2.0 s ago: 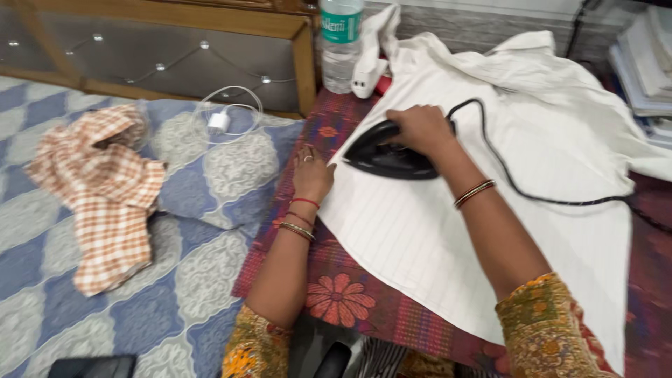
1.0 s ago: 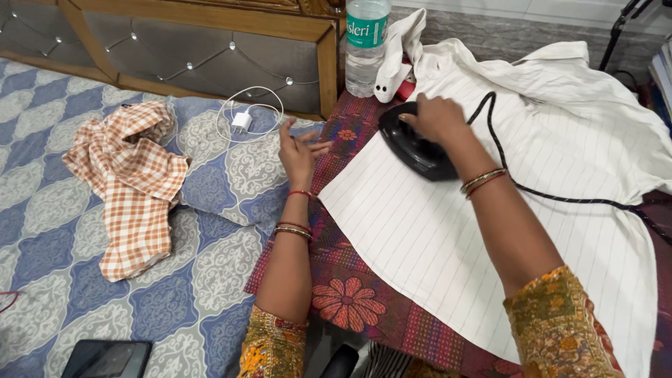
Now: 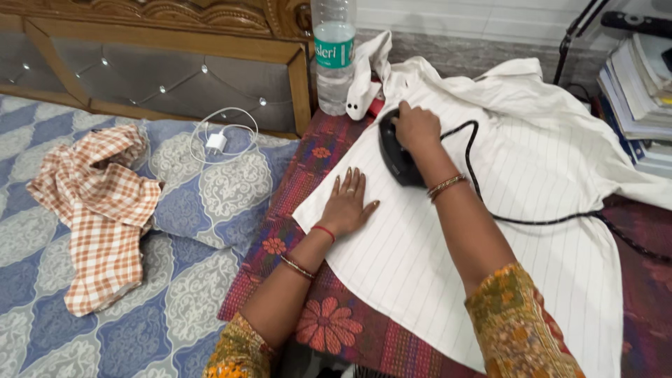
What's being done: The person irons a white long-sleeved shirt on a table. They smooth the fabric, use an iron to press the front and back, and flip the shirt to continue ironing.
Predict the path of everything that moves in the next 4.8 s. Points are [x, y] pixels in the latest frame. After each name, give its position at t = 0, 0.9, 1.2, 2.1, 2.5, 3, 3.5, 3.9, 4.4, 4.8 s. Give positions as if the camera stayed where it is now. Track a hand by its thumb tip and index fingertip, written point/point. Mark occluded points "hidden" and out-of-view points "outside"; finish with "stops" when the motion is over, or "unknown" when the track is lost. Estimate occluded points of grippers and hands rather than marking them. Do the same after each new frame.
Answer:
black corded iron: [403, 147] [377, 207] [424, 192] [583, 371] [503, 231] [487, 295] [485, 215] [488, 219] [506, 321] [494, 288]
left hand: [376, 202]/[361, 173] [344, 169]/[340, 153] [356, 178]/[360, 168] [394, 213]/[373, 180] [459, 238]/[456, 204] [448, 229]/[454, 202] [431, 213]/[426, 183] [426, 204]/[417, 177] [366, 162]/[341, 152] [346, 155]/[335, 151]
right hand: [390, 123]/[403, 115] [359, 178]/[370, 168] [413, 156]/[427, 151] [577, 323]/[602, 313] [507, 197]/[527, 188] [492, 253]/[513, 245] [490, 181]/[508, 177] [478, 185]/[498, 173] [499, 287]/[518, 270] [490, 244]/[513, 238]

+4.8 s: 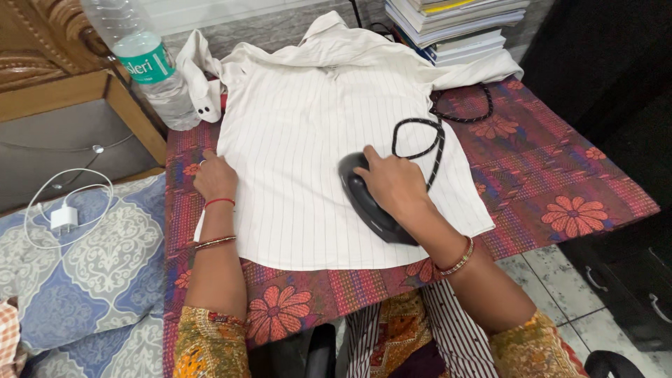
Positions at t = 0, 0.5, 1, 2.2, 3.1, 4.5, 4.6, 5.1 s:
black corded iron: [377, 200] [403, 152] [434, 236] [368, 151] [458, 160] [606, 147] stops
left hand: [223, 156]/[211, 157] [230, 158]/[221, 168] [308, 152]/[296, 139] [338, 173]/[331, 153] [342, 177]/[326, 151] [226, 203]/[187, 204] [225, 205]/[197, 208] [186, 220]/[190, 224]
right hand: [358, 168]/[372, 155] [392, 117]/[407, 109] [412, 194]/[429, 183] [357, 115]/[365, 106] [450, 124]/[462, 112] [466, 205]/[492, 190] [449, 198]/[481, 187] [477, 200]/[471, 198]

